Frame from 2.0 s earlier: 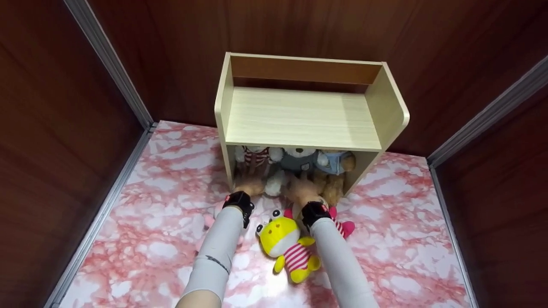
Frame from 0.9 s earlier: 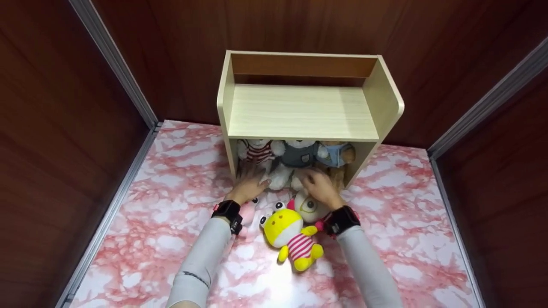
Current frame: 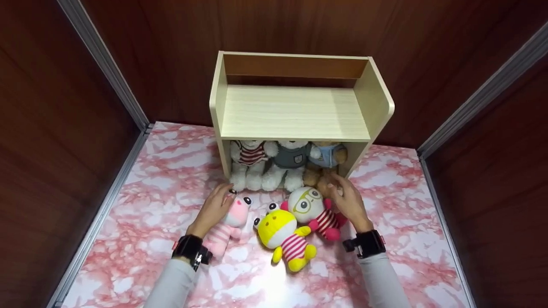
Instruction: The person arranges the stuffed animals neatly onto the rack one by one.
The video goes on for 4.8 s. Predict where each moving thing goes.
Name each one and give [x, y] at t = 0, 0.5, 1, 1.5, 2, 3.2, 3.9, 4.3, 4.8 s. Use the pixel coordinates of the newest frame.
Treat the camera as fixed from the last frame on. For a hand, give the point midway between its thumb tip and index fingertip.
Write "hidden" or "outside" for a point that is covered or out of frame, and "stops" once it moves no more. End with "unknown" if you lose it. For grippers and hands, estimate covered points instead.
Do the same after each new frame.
pink frog plush: [230, 222] [230, 222] [231, 222] [247, 206] [267, 196] [289, 183] [312, 176] [336, 153] [348, 100]
left hand: [238, 187] [240, 199] [240, 195] [251, 178] [267, 167] [285, 161] [266, 171] [261, 176] [259, 179]
right hand: [336, 177] [347, 183] [345, 186] [337, 187] [309, 193] [297, 194] [322, 188] [340, 162] [350, 117]

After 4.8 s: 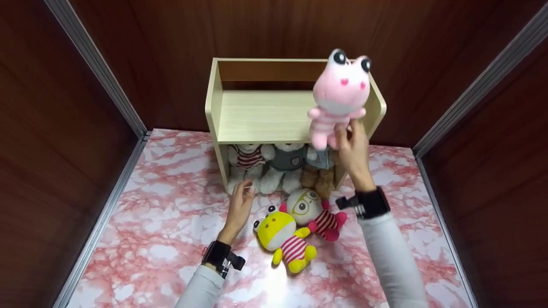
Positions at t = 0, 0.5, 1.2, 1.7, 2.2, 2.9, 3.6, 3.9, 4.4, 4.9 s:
pink frog plush: [339, 101] [330, 84] [339, 74] stops
yellow frog plush: [284, 239] [284, 239] [284, 239] [284, 239] [284, 239] [284, 239] [285, 238] [284, 237] [280, 221] [283, 209]
left hand: [257, 182] [254, 186] [248, 188] [248, 189] [251, 189] [264, 193] [280, 213] [280, 212] [276, 195] [278, 183]
right hand: [344, 118] [341, 101] [345, 93] [345, 86] [346, 86] [358, 110] [358, 146] [353, 162] [327, 178] [309, 189]

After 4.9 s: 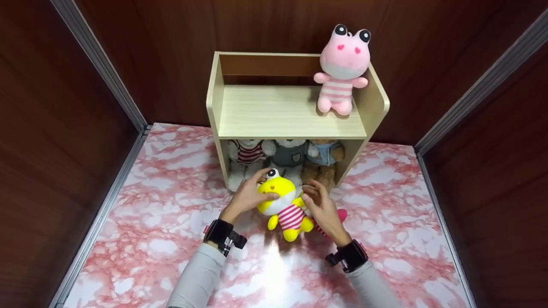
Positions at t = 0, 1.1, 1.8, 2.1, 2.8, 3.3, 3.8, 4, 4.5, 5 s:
yellow frog plush: [283, 205] [284, 194] [289, 185] [290, 182] [290, 179] [284, 177] [282, 174] [283, 171] [286, 162] [300, 117]
left hand: [279, 179] [283, 168] [271, 171] [273, 176] [286, 181] [279, 179] [277, 173] [277, 171] [271, 168] [254, 177]
right hand: [310, 185] [297, 199] [302, 192] [302, 189] [302, 187] [303, 187] [298, 184] [296, 182] [299, 172] [308, 135]

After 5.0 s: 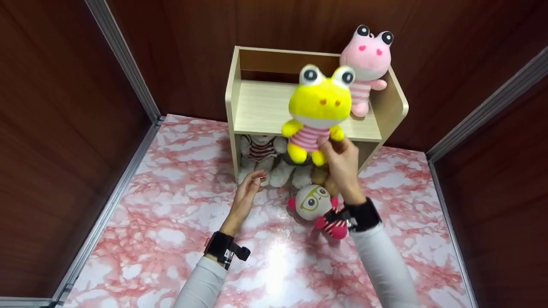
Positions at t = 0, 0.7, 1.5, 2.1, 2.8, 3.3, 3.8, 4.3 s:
yellow frog plush: [317, 115] [312, 71] stops
left hand: [265, 173] [261, 181] [266, 182] [271, 181] stops
right hand: [324, 134] [321, 88] [326, 88] [355, 111] [356, 170] [346, 197] [340, 207] [340, 214]

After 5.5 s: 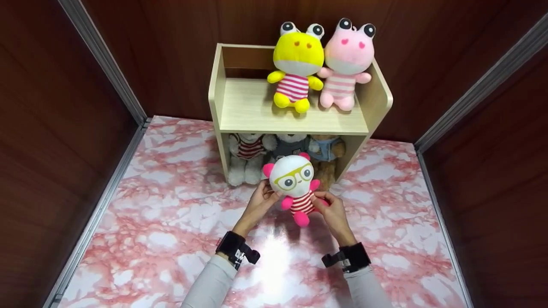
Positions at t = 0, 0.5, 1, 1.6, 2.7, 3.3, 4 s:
pink and white panda plush with glasses: [295, 187] [289, 186] [285, 188] [283, 188] [278, 166] [262, 96] [249, 69]
left hand: [283, 184] [282, 179] [280, 176] [278, 174] [273, 173] [249, 105] [243, 76]
right hand: [315, 193] [307, 196] [300, 199] [297, 191] [307, 177] [318, 179] [320, 182]

